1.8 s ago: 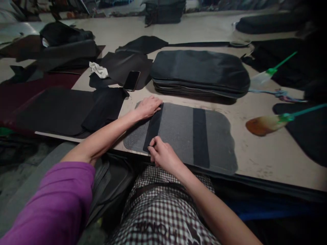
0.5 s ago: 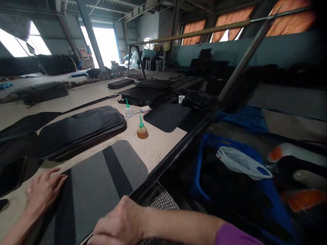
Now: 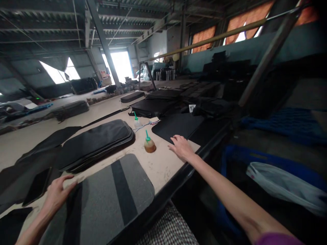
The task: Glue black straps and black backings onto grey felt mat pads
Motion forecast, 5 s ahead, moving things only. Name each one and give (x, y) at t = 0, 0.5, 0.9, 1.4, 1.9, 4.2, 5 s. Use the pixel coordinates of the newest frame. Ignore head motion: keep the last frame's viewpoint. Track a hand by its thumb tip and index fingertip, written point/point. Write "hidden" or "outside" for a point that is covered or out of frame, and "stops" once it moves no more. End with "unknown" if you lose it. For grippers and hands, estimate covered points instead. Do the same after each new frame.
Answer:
black backing sheet with printed lettering: (178, 127) (177, 125) (181, 125) (185, 133) (173, 178) (95, 206) (107, 198)
left hand: (76, 180)/(73, 178) (99, 176)/(97, 171) (106, 177)/(105, 171) (149, 186)/(149, 177) (156, 179)/(156, 178) unknown
right hand: (171, 145)/(171, 141) (173, 139)/(172, 139) (171, 134)/(176, 135) (176, 155)/(178, 158) (178, 174)/(176, 178) (141, 183)/(141, 172) (139, 186)/(141, 172)

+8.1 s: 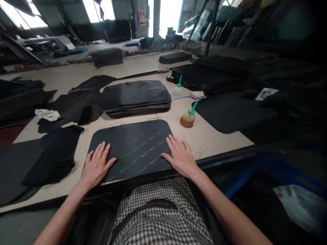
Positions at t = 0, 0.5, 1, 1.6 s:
black backing sheet with printed lettering: (134, 148) (132, 151) (133, 150) (125, 150)
left hand: (112, 158)/(109, 145) (101, 134)/(98, 129) (100, 131)/(95, 130) (87, 147)/(90, 142)
right hand: (162, 153)/(165, 139) (160, 127)/(161, 120) unknown

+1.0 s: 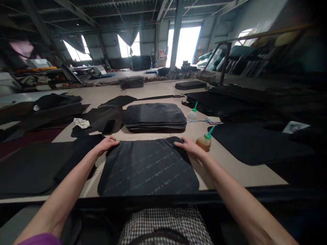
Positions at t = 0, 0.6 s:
left hand: (121, 142)/(116, 141) (112, 154)/(113, 151)

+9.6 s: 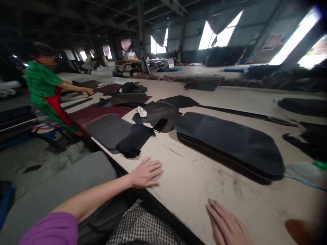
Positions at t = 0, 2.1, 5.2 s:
plain dark rounded mat pad: (108, 129) (104, 121) (192, 193)
amber glue bottle with green nozzle: (304, 233) (304, 233) outside
left hand: (158, 185)/(163, 172) (105, 116)/(102, 113) (188, 211)/(193, 191)

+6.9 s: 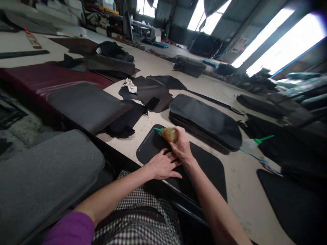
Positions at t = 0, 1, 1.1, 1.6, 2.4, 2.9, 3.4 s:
amber glue bottle with green nozzle: (170, 135) (248, 175) (254, 180) (279, 235) (214, 231) (163, 173) (186, 186)
left hand: (183, 178)/(183, 162) (181, 176)/(184, 164) (181, 176)/(184, 164) (180, 175)/(183, 164) (182, 164)/(183, 156) (139, 131)/(148, 127) (143, 139)/(147, 135)
right hand: (169, 140)/(172, 129) (246, 180)/(256, 170) (250, 185)/(260, 176) (269, 236)/(289, 229) (209, 236)/(224, 229) (160, 175)/(170, 167) (190, 190)/(190, 178)

